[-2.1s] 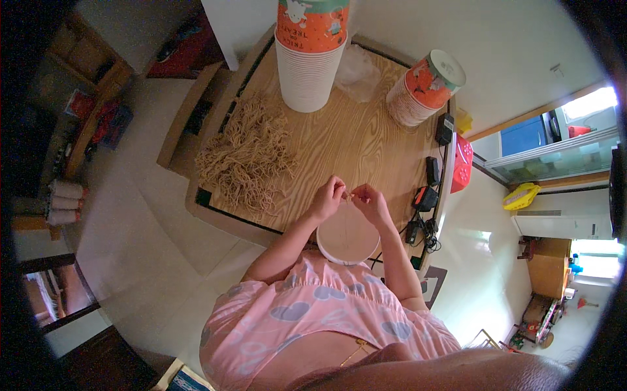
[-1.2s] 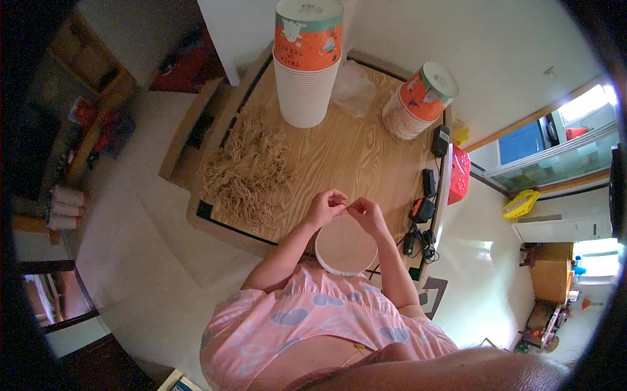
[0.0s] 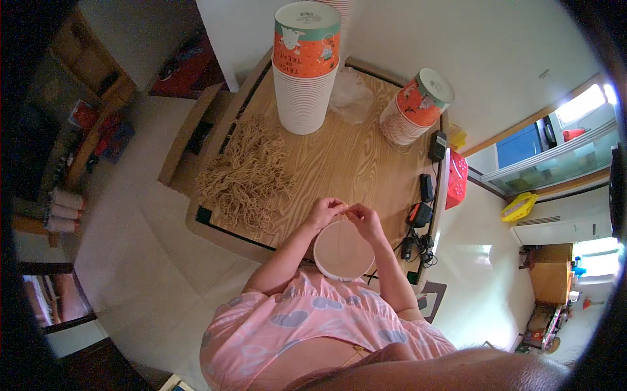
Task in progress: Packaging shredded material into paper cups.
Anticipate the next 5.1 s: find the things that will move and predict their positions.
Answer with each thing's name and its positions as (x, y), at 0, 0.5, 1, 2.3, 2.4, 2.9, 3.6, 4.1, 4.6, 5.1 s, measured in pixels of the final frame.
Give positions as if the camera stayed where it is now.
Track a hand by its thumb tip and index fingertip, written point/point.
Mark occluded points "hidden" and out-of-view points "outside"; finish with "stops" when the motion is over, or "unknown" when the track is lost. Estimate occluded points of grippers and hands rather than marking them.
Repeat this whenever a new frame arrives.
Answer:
left hand: (346, 207)/(346, 207) (345, 208)/(344, 207) (342, 209)/(342, 208) (344, 206)/(343, 200) (342, 207)/(341, 202) (342, 200)/(340, 200) (339, 201)/(336, 202) (342, 219)/(343, 218) (341, 221)/(341, 221) (340, 225)/(339, 225)
right hand: (349, 215)/(349, 213) (349, 214)/(351, 212) (353, 205)/(353, 206) (348, 210)/(351, 210) (350, 210)/(352, 209) (350, 209)/(350, 207) (350, 211)/(349, 215) (347, 218)/(347, 222) (355, 231)/(359, 226) (353, 237)/(356, 228)

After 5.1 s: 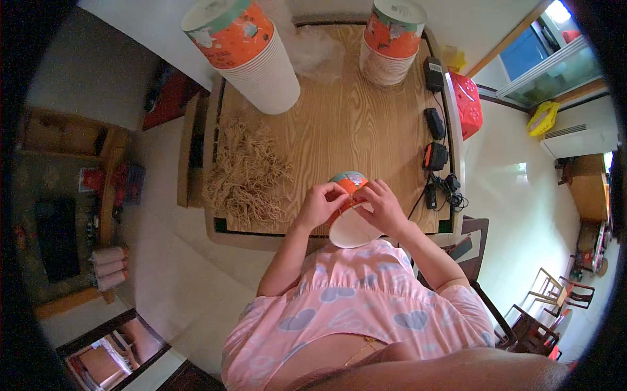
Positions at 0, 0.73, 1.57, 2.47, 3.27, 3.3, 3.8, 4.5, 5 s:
orange Halloween paper cup with twine handle: (353, 212) (352, 210) (356, 210) (360, 213) (354, 195) (353, 198) (358, 197) (367, 183) (382, 151)
left hand: (345, 196)/(344, 196) (345, 195)/(345, 194) (345, 190)/(344, 189) (351, 182)/(348, 181) (342, 184)/(341, 167) (338, 183)/(336, 167) (346, 202)/(340, 191) (336, 192)/(336, 163) (348, 172)/(345, 138)
right hand: (360, 206)/(359, 197) (360, 209)/(355, 200) (359, 208)/(355, 195) (365, 201)/(360, 191) (359, 192)/(359, 191) (358, 192)/(359, 193) (354, 200)/(346, 198) (403, 169)/(396, 161) (427, 138)/(420, 123)

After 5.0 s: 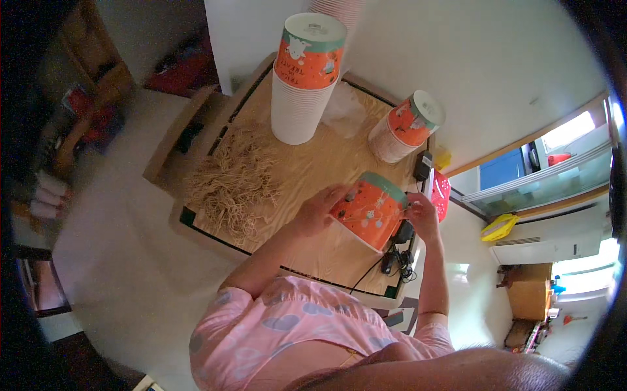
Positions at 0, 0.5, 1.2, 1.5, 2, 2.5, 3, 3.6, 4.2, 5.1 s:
orange Halloween paper cup with twine handle: (369, 210) (458, 112) (433, 106) (426, 108) (418, 113) stops
left hand: (334, 218)/(347, 189) (313, 199)/(308, 185) (311, 201)/(307, 187) (311, 202)/(307, 187) (311, 201)/(308, 186) (311, 201)/(309, 186) (311, 201)/(308, 186) (311, 201)/(308, 186) (313, 199)/(309, 182) (286, 129)/(284, 128)
right hand: (407, 212)/(406, 199) (484, 142)/(485, 133) (465, 126)/(463, 118) (458, 127)/(455, 118) (447, 129)/(444, 121) (447, 129)/(443, 121) (444, 130)/(441, 122) (440, 138)/(438, 125) (438, 151)/(442, 138) (350, 98)/(347, 96)

